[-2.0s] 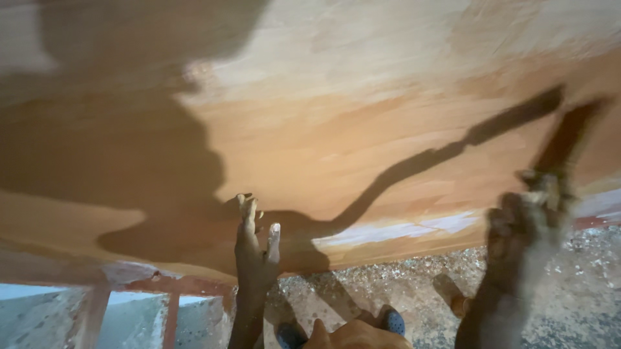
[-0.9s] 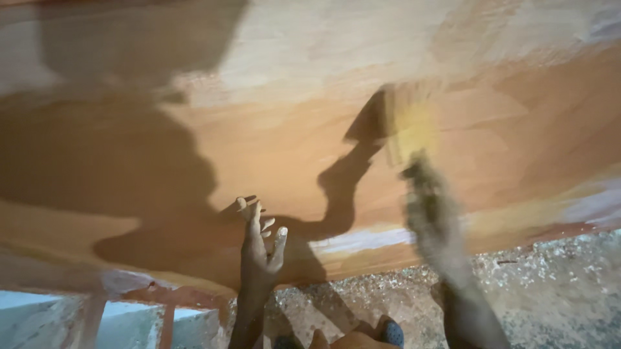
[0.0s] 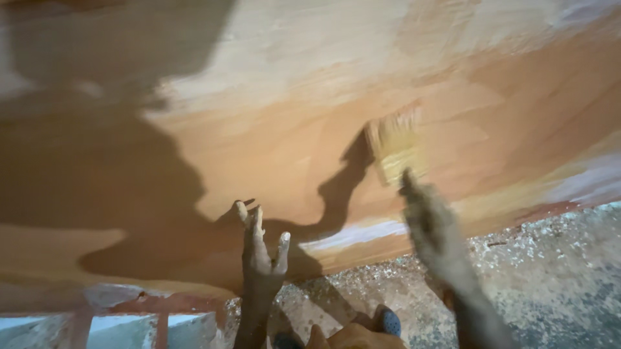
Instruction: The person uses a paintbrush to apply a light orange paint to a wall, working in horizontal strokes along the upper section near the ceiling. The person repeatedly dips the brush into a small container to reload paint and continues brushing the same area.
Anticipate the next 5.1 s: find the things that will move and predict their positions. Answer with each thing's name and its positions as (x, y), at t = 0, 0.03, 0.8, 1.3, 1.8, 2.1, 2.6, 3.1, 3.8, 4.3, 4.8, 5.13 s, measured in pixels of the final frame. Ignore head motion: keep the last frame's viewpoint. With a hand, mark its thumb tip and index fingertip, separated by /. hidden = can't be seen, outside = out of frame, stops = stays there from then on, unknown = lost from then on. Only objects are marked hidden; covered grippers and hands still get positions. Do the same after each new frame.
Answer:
wide flat paintbrush: (400, 160) (391, 171) (487, 119) (433, 221) (503, 131) (441, 227) (572, 121) (471, 225) (493, 212) (489, 189) (436, 206) (512, 186)
left hand: (284, 235)/(257, 208) (286, 235)/(259, 207) (323, 232)/(297, 204) (344, 226)/(317, 198) (372, 218)/(342, 191) (372, 213)/(344, 187) (375, 209)/(344, 185) (381, 211)/(354, 185) (386, 211)/(359, 186) (368, 221)/(343, 193) (318, 233)/(291, 206) (316, 227)/(288, 202)
right hand: (409, 219)/(404, 195) (401, 221)/(395, 199) (492, 189)/(497, 153) (441, 243)/(435, 216) (505, 180)/(510, 147) (449, 243)/(443, 223) (574, 182)/(578, 145) (476, 246)/(474, 225) (493, 226)/(503, 210) (473, 220)/(474, 207) (444, 230)/(438, 217) (494, 212)/(503, 200)

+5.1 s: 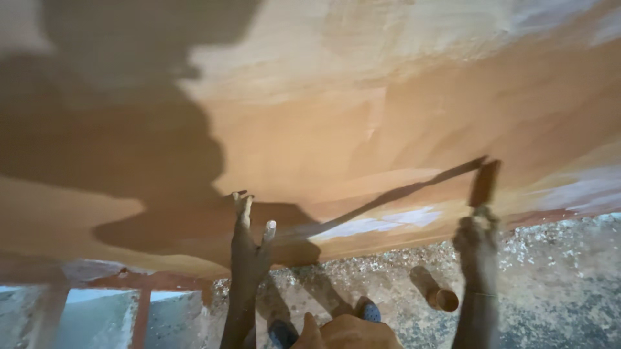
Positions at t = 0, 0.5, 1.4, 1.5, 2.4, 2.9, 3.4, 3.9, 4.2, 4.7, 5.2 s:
wide flat paintbrush: (482, 194) (308, 218) (295, 216) (350, 200) (314, 201) (304, 207) (420, 183) (296, 212) (397, 169) (450, 155) (444, 140)
left hand: (272, 222)/(246, 195) (261, 226)/(236, 199) (226, 233)/(200, 204) (219, 234)/(192, 206) (187, 244)/(168, 215) (202, 243)/(180, 213) (236, 227)/(211, 198) (242, 226)/(216, 198) (250, 227)/(223, 200) (262, 222)/(236, 196) (240, 227)/(210, 201)
right hand: (461, 219)/(473, 207) (328, 249)/(326, 236) (316, 249)/(308, 240) (363, 233)/(354, 227) (311, 241)/(314, 226) (303, 245)/(306, 225) (425, 216)/(419, 207) (336, 235)/(330, 228) (410, 205)/(400, 197) (423, 208)/(435, 179) (452, 197)/(454, 176)

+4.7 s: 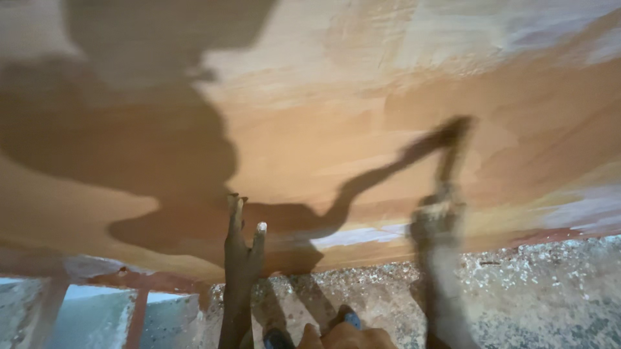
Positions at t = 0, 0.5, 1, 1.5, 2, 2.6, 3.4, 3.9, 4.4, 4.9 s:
wide flat paintbrush: (449, 165) (443, 150) (301, 165) (258, 225) (251, 206) (189, 207) (196, 239) (163, 223) (140, 232) (183, 231)
left hand: (263, 224)/(238, 197) (240, 227)/(213, 200) (219, 231)/(195, 202) (197, 234)/(164, 208) (179, 233)/(149, 207) (155, 248)/(125, 219) (138, 251)/(110, 224) (127, 254)/(103, 226) (108, 261)/(88, 234) (106, 259)/(86, 236)
right hand: (422, 217)/(435, 189) (449, 205)/(451, 185) (303, 215)/(308, 188) (281, 256)/(275, 229) (259, 245)/(252, 232) (201, 264)/(195, 239) (204, 269)/(201, 263) (169, 258)/(168, 253) (157, 267)/(159, 252) (194, 264)/(195, 256)

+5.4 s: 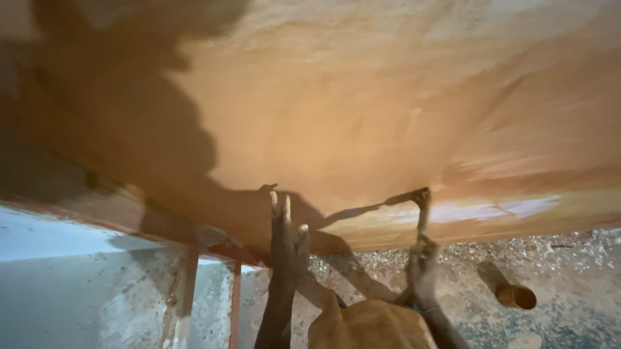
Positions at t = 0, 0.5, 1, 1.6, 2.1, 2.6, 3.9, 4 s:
wide flat paintbrush: (423, 218) (375, 224) (410, 214) (477, 207) (366, 224) (564, 198) (401, 199) (389, 204)
left hand: (302, 226)/(284, 197) (312, 225)/(296, 197) (324, 220)/(310, 191) (333, 217)/(319, 186) (353, 211)/(337, 182) (378, 206)/(359, 176) (386, 205)/(369, 174) (384, 204)/(368, 173)
right hand: (410, 250)/(418, 239) (382, 253)/(382, 240) (410, 243)/(409, 234) (473, 242)/(476, 229) (392, 258)/(394, 239) (533, 228)/(541, 216) (433, 247)/(425, 228) (428, 251)/(419, 230)

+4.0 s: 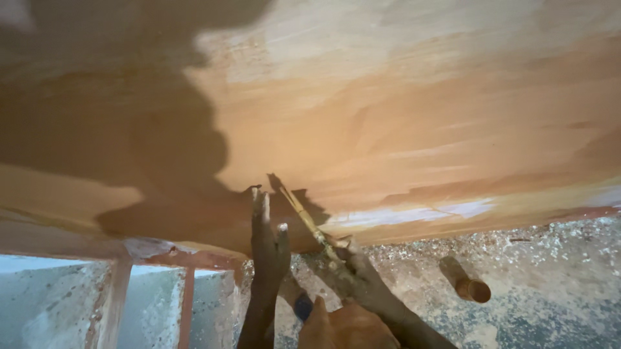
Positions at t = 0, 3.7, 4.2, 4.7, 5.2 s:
wide flat paintbrush: (306, 217) (536, 165) (299, 222) (413, 143) (377, 223)
right hand: (340, 264)/(334, 243) (483, 208)/(514, 186) (328, 255)/(324, 241) (420, 229)/(428, 192) (388, 248)/(380, 230)

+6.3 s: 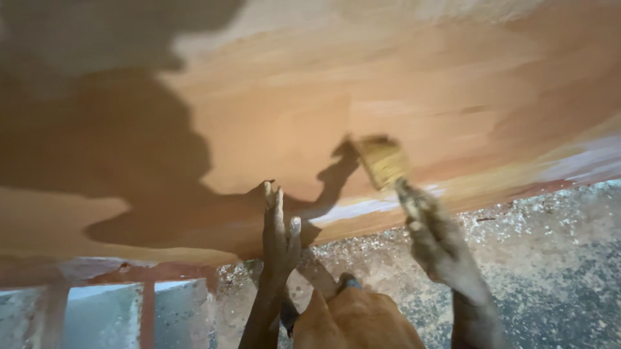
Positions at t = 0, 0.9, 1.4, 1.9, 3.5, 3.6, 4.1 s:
wide flat paintbrush: (388, 170) (432, 166) (417, 189) (477, 163) (422, 201) (472, 198) hidden
left hand: (295, 215)/(277, 187) (322, 214)/(307, 185) (327, 210)/(312, 182) (335, 211)/(319, 182) (314, 217)/(296, 187) (313, 217)/(295, 188) (333, 220)/(316, 190)
right hand: (410, 227)/(403, 198) (453, 218)/(450, 190) (429, 222)/(424, 213) (489, 202)/(494, 181) (423, 236)/(422, 233) (453, 235)/(464, 226) (346, 259)/(341, 241)

